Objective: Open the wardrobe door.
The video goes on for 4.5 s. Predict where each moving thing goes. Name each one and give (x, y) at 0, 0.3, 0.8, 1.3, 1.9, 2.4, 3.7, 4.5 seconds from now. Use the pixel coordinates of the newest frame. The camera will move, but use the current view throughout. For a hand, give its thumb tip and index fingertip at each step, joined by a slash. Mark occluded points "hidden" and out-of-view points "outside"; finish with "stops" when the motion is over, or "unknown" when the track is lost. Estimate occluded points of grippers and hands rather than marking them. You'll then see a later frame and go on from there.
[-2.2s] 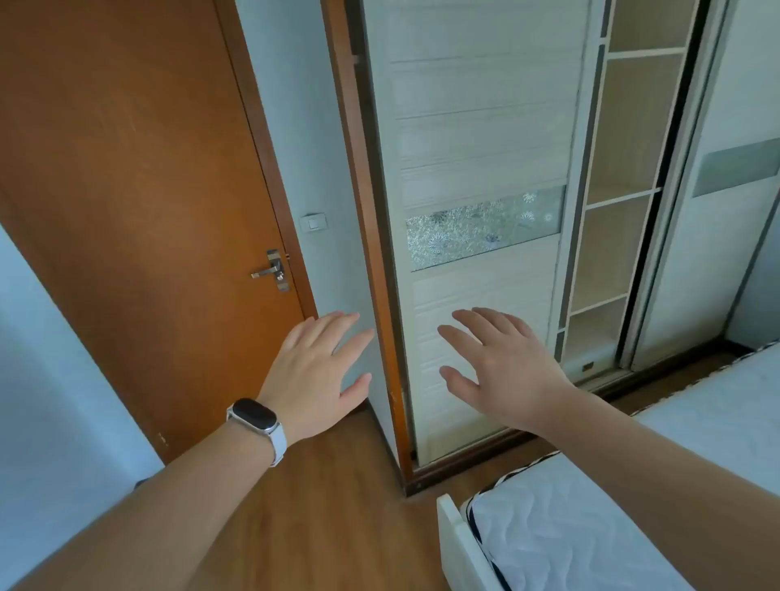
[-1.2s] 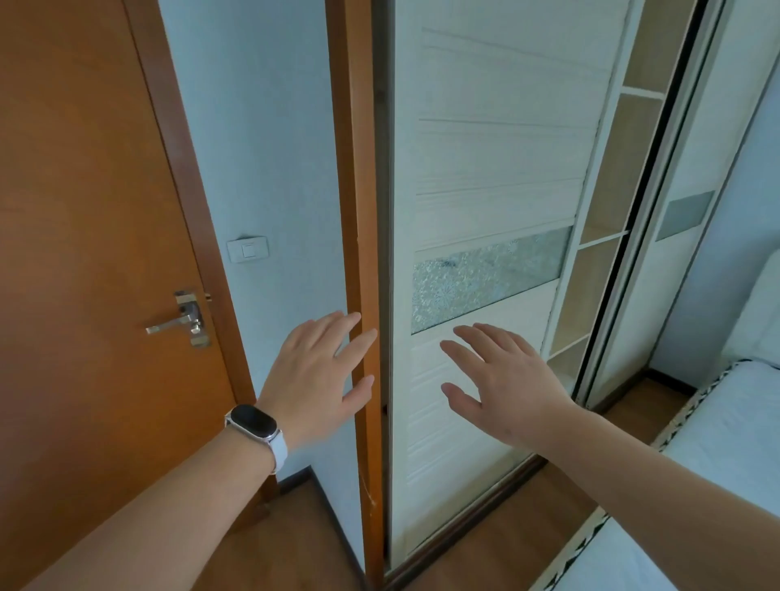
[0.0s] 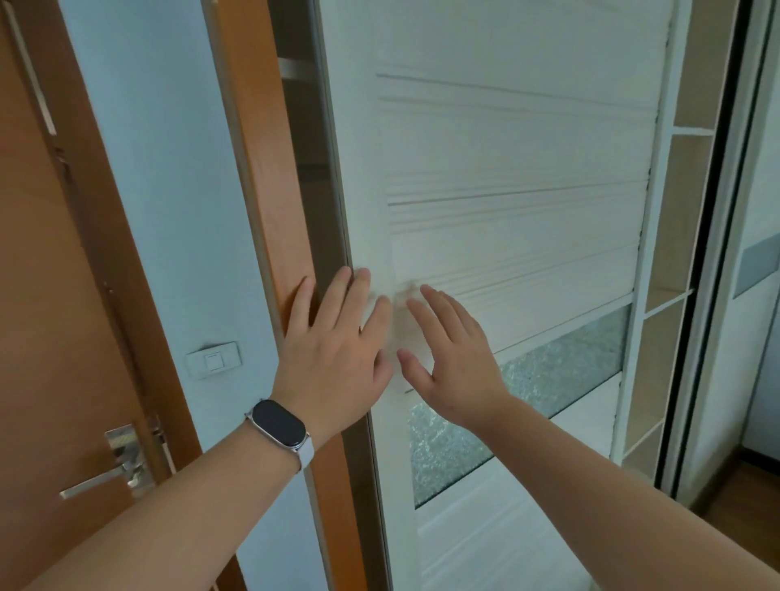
white sliding wardrobe door: (524, 299) (529, 297) (524, 299) (527, 305) (573, 289) (606, 271) (638, 267) (653, 267)
left hand: (376, 345)/(370, 303) (370, 342)/(363, 298) (383, 348)/(373, 297) (419, 336)/(408, 293) (494, 308)/(490, 271) (538, 293)/(536, 259) (584, 277)/(587, 248) (605, 270)/(607, 242)
right hand: (401, 345)/(414, 303) (397, 328)/(412, 289) (399, 326)/(411, 285) (432, 323)/(441, 281) (507, 297)/(513, 263) (551, 283)/(555, 253) (596, 265)/(598, 242) (614, 259)/(616, 237)

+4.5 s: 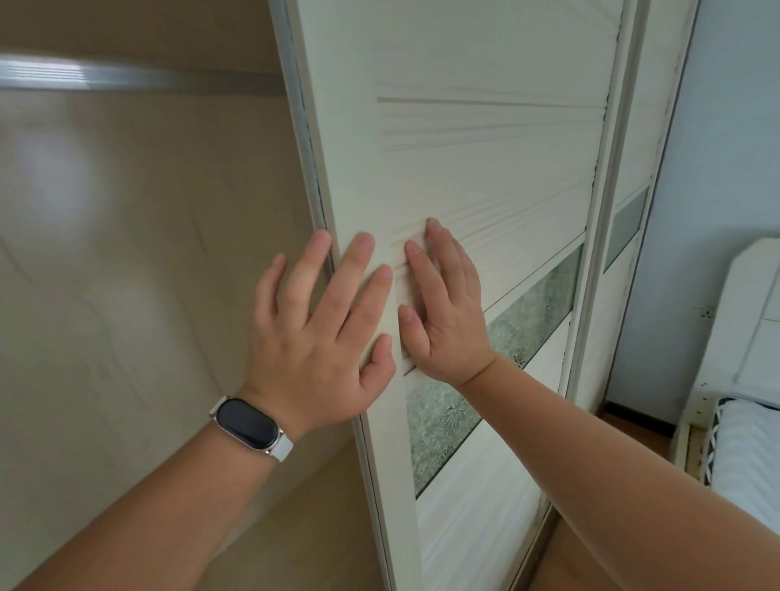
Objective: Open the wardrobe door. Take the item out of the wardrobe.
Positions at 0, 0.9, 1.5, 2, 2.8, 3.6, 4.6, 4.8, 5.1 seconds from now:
white sliding wardrobe door: (506, 262) outside stops
left hand: (380, 321)/(375, 259) (316, 407)/(308, 357) outside/(149, 575) outside outside outside outside stops
right hand: (404, 290)/(412, 238) (407, 378)/(413, 326) outside/(245, 525) outside outside outside outside outside outside

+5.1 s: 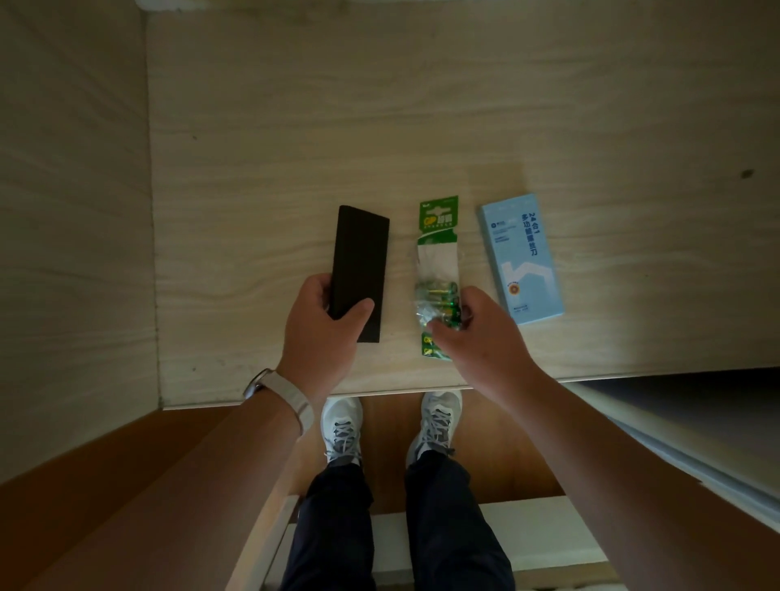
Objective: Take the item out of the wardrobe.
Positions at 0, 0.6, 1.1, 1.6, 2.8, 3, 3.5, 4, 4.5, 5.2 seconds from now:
black screwdriver case: (360, 272) (412, 273) (417, 289) (423, 285) (423, 264) (457, 219) (442, 219) (445, 221) (452, 224) (503, 136)
green battery pack: (439, 275) (526, 241) (520, 242) (516, 235) (464, 248) (441, 250) (420, 265) (421, 266) (425, 267) (446, 212)
light blue box: (522, 258) (522, 258) (522, 258) (522, 258) (522, 258) (522, 258) (522, 258) (506, 260) (512, 262) (654, 270)
left hand: (365, 296)/(345, 278) (418, 301)/(401, 279) (427, 312)/(410, 292) (432, 307)/(419, 287) (434, 277)/(437, 275) (420, 262)/(442, 272) (434, 274)/(429, 268) (434, 273)/(431, 266) (440, 276)/(436, 270) (477, 231)/(465, 221)
right hand: (430, 323)/(444, 322) (522, 286)/(533, 283) (524, 281)/(542, 262) (505, 286)/(513, 276) (456, 312)/(483, 288) (429, 319)/(460, 289) (461, 329)/(474, 287) (490, 296)/(532, 273) (500, 293)/(537, 270) (624, 330)/(658, 300)

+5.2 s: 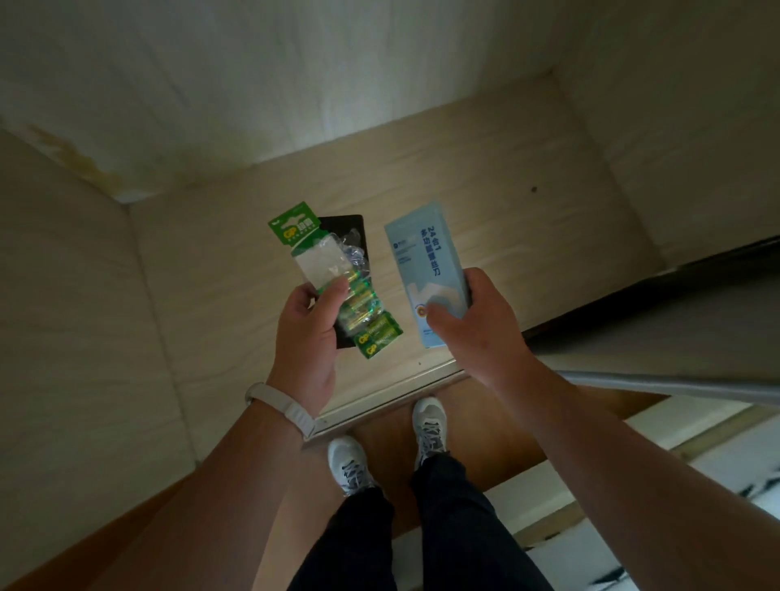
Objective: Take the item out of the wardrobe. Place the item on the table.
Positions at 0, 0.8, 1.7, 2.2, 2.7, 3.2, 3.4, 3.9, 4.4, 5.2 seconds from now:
black screwdriver case: (347, 234) (189, 263) hidden hidden hidden hidden hidden hidden hidden hidden
green battery pack: (335, 275) (177, 360) hidden hidden hidden hidden hidden hidden hidden hidden
left hand: (345, 282)/(342, 278) (189, 362)/(204, 346) unknown
right hand: (426, 305)/(441, 287) (425, 369)/(449, 336) unknown

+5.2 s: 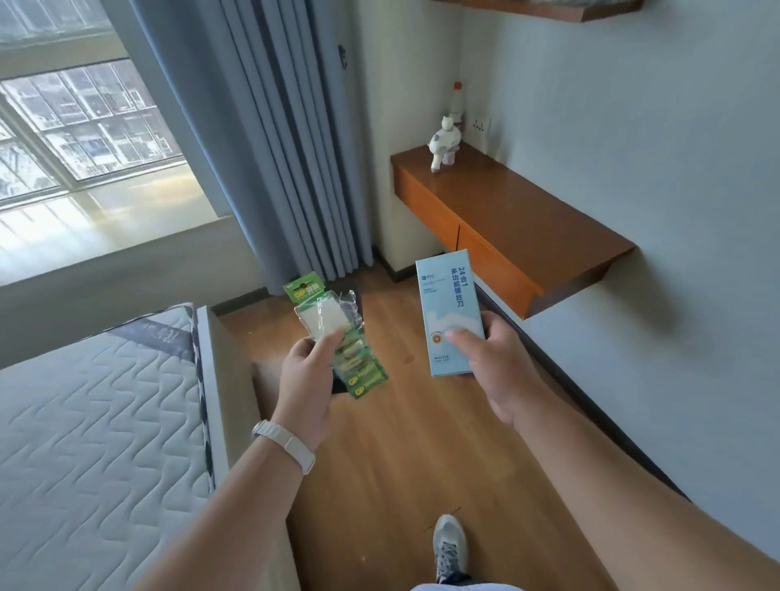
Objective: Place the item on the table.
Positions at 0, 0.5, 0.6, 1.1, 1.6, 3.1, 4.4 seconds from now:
black screwdriver case: (350, 307) (385, 198) (383, 190) (341, 146) (373, 134) (486, 143) (513, 172)
green battery pack: (335, 333) (374, 220) (370, 212) (327, 156) (359, 143) (471, 142) (498, 170)
light blue box: (450, 312) (454, 200) (438, 191) (370, 141) (400, 128) (499, 148) (522, 203)
left hand: (342, 331)/(340, 331) (379, 221)/(378, 225) (374, 212)/(374, 216) (332, 159)/(335, 166) (362, 145)/(364, 152) (474, 145)/(474, 151) (500, 172)/(498, 177)
right hand: (448, 331)/(446, 316) (451, 226)/(452, 224) (438, 216)/(440, 214) (379, 167)/(382, 160) (405, 149)/(410, 149) (495, 165)/(500, 164) (516, 213)/(523, 222)

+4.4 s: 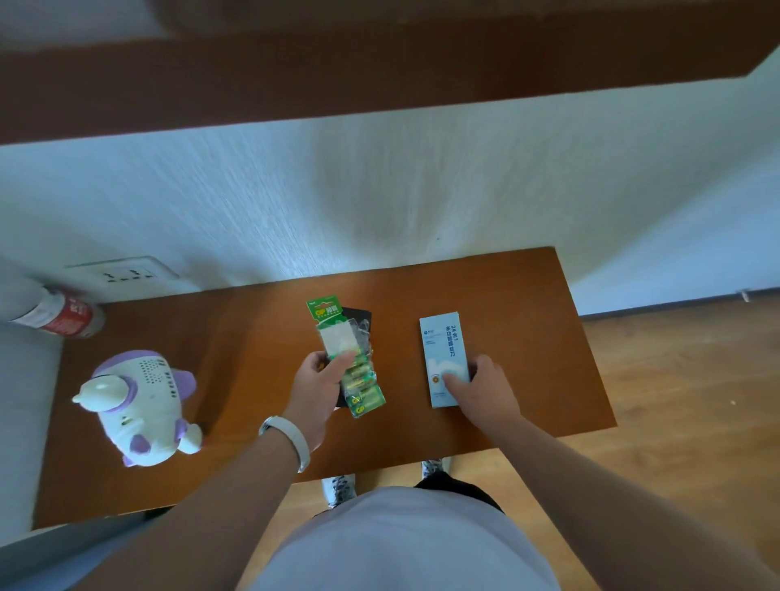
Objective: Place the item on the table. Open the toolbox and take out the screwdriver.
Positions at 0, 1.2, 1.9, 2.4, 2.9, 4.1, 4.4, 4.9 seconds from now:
black screwdriver case: (360, 325) (305, 359) (301, 373) (307, 375) (349, 350) (358, 358) (342, 356) (314, 341)
green battery pack: (345, 356) (291, 385) (369, 365) (364, 368) (351, 452) stops
light blue box: (445, 358) (408, 419) stops
left hand: (351, 353)/(345, 354) (320, 359)/(320, 356) (293, 376)/(296, 374) (297, 374)/(300, 372) (328, 338)/(345, 345) (356, 355)/(351, 330) (312, 301)/(329, 301) (265, 302)/(275, 294)
right hand: (445, 373)/(464, 371) (340, 386)/(348, 379) (384, 380)/(399, 376) (390, 381)/(402, 383) (371, 320)/(365, 339) (358, 344)/(352, 326) (335, 339)/(326, 322) (348, 353)/(361, 367)

